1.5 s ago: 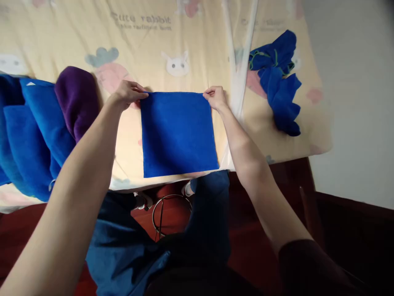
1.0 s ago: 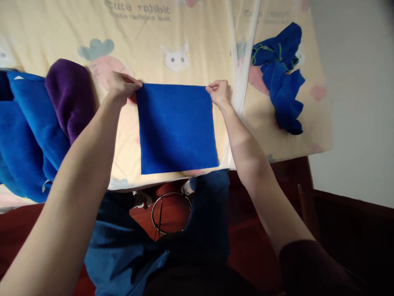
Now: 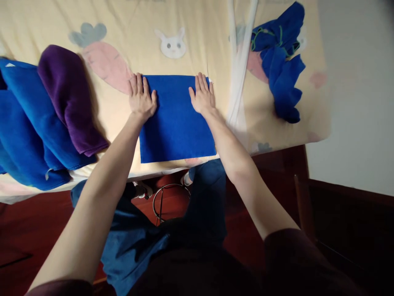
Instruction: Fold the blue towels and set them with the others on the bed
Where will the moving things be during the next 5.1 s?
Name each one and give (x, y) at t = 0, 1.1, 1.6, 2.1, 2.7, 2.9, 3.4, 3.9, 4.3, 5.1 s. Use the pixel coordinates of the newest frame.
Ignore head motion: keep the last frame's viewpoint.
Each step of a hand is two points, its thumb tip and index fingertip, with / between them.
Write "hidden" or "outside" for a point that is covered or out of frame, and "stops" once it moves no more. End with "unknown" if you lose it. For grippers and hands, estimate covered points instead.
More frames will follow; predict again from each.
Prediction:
left hand: (161, 90)/(146, 77) (168, 154)/(166, 136) (140, 172)/(140, 155) (146, 159)/(155, 151) (144, 159)/(145, 157) (142, 157)/(140, 159) stops
right hand: (189, 85)/(193, 75) (186, 142)/(189, 125) (218, 155)/(219, 141) (213, 154)/(202, 143) (212, 152)/(209, 149) (214, 149)/(213, 151) stops

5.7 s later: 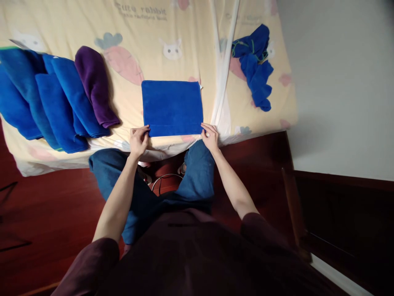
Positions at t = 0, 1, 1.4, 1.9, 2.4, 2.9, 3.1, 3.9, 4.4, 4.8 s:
blue towel: (172, 108) (173, 108) (173, 113) (173, 113) (173, 113) (174, 115) (174, 113) (173, 113) (172, 121) (172, 123)
left hand: (148, 133)/(151, 131) (146, 130)/(147, 128) (144, 129)/(144, 130) (144, 127)/(145, 130) (145, 128)/(146, 130) (149, 134)/(145, 124) (155, 140)/(157, 127) (149, 135)/(157, 125) (148, 140)/(152, 134) (145, 135)/(143, 132)

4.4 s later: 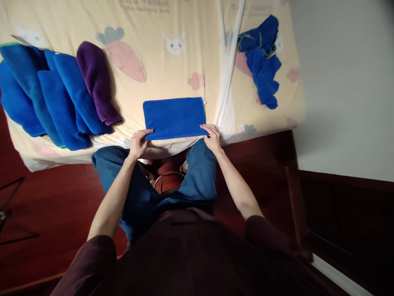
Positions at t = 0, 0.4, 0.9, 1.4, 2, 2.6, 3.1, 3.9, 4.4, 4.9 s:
blue towel: (175, 118) (174, 121) (174, 122) (174, 122) (175, 122) (174, 122) (174, 122) (176, 129) stops
left hand: (150, 138)/(154, 132) (147, 133)/(145, 129) (147, 133)/(145, 132) (148, 132)/(144, 129) (149, 134)/(144, 128) (150, 135)/(155, 131) (153, 139)/(154, 127) (148, 134)/(145, 128) (148, 133)/(145, 129) (148, 132)/(143, 126)
right hand: (206, 133)/(198, 126) (203, 132)/(204, 126) (204, 127)/(204, 122) (204, 126)/(205, 122) (204, 128)/(203, 124) (204, 129)/(197, 126) (203, 134)/(197, 123) (205, 127)/(205, 125) (204, 125)/(204, 124) (203, 124)/(204, 124)

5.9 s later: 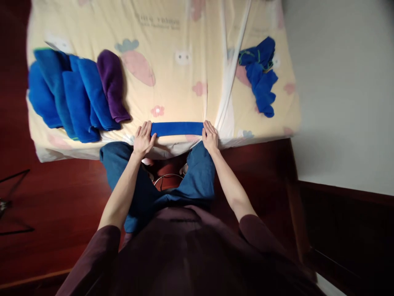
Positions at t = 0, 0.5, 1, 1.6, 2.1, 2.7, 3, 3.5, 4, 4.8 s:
blue towel: (177, 128) (176, 128) (175, 126) (157, 101) (122, 91) (126, 104) (130, 107) (127, 98) (128, 97) (121, 100)
left hand: (158, 134)/(154, 123) (160, 138)/(159, 138) (161, 120)/(158, 123) (150, 81)/(149, 84) (121, 83)/(112, 78) (125, 96)/(119, 94) (129, 99)/(124, 96) (124, 95)/(102, 74) (136, 102)/(135, 91) (146, 111)/(147, 87)
right hand: (203, 129)/(202, 121) (197, 129)/(197, 118) (193, 135)/(193, 122) (176, 128)/(174, 119) (123, 116)/(127, 102) (126, 121)/(130, 109) (129, 123)/(134, 110) (124, 120)/(139, 99) (137, 127)/(149, 108) (232, 108)/(236, 100)

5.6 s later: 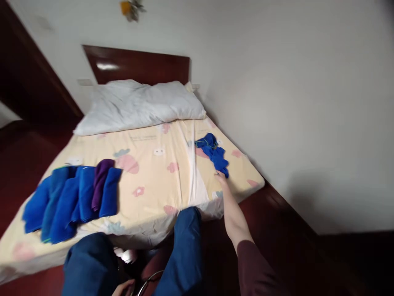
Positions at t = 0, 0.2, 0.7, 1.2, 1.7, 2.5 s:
blue towel: (217, 159) (215, 157) (180, 186) (171, 201) (165, 207) (154, 223)
right hand: (213, 171)/(212, 169) (210, 169)/(209, 166) (168, 235)/(161, 231) (163, 262)/(154, 268) (161, 236)/(162, 219) (131, 279)/(124, 255)

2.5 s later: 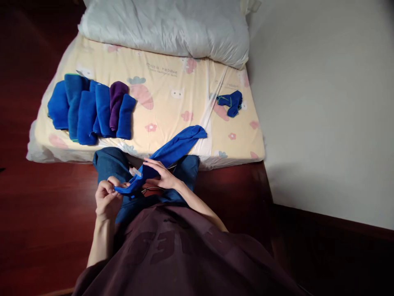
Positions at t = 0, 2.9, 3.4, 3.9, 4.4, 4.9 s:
blue towel: (165, 155) (195, 118) (189, 135) (182, 127) (196, 100) (187, 129)
left hand: (118, 191)/(109, 194) (98, 74)/(107, 72) (107, 107)/(106, 107) (135, 81)/(128, 81) (137, 92)/(138, 91) (143, 139)/(147, 137)
right hand: (145, 182)/(140, 167) (283, 119)/(282, 118) (273, 143)/(273, 141) (266, 110)/(268, 112) (261, 117)/(258, 114) (231, 151)/(229, 149)

